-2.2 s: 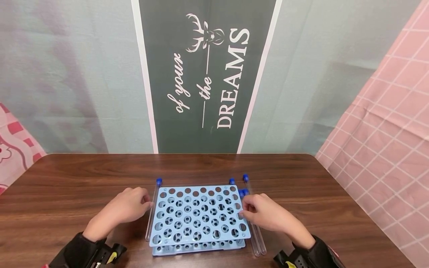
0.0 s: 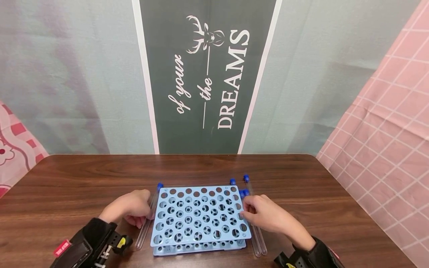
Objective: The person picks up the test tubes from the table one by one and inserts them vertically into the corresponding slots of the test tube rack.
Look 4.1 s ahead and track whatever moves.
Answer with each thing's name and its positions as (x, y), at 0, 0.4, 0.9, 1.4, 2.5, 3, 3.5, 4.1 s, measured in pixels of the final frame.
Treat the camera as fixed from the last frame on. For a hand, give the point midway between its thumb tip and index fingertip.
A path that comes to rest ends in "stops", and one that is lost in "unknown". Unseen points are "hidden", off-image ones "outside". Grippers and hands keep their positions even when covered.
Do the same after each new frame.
clear test tube with blue cap: (150, 216) (149, 217) (142, 215) (140, 212) (141, 199) (143, 193) (149, 185) (155, 178)
left hand: (152, 217) (151, 220) (142, 220) (139, 216) (143, 207) (145, 200) (151, 192) (158, 186)

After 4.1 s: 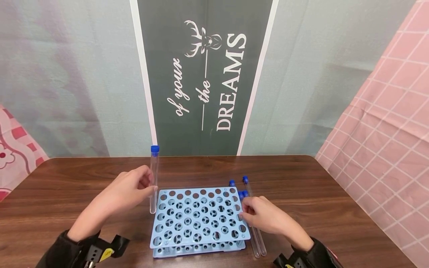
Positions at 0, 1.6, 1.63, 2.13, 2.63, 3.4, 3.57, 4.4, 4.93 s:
clear test tube with blue cap: (154, 180) (160, 174) (160, 174) (161, 181) (162, 185) (164, 190) stops
left hand: (157, 188) (163, 183) (163, 183) (165, 188) (166, 192) (166, 196) stops

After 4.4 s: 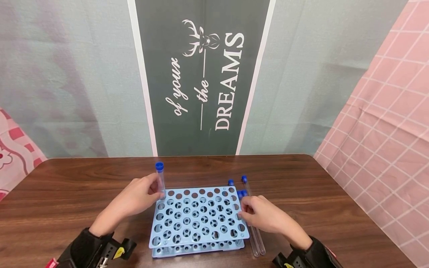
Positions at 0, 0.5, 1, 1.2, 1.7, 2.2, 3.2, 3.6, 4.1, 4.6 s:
left hand: (164, 195) (162, 195) (159, 200) (157, 204) (154, 219) (154, 228) (156, 233) stops

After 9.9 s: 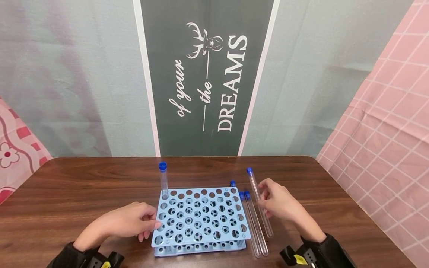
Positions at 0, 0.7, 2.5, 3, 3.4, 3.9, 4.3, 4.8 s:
clear test tube with blue cap: (260, 203) (260, 201) (263, 196) stops

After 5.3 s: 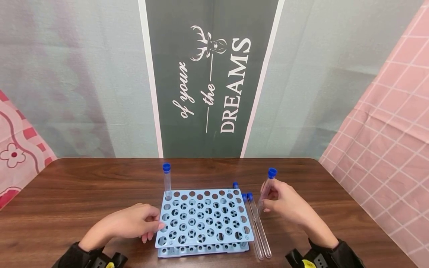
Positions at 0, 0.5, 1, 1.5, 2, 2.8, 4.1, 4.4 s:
clear test tube with blue cap: (263, 195) (263, 193) (262, 188) (256, 182) (248, 179) (228, 178) (200, 179) (195, 179)
right hand: (266, 201) (266, 200) (266, 194) (260, 188) (251, 185) (233, 185) (204, 185) (199, 185)

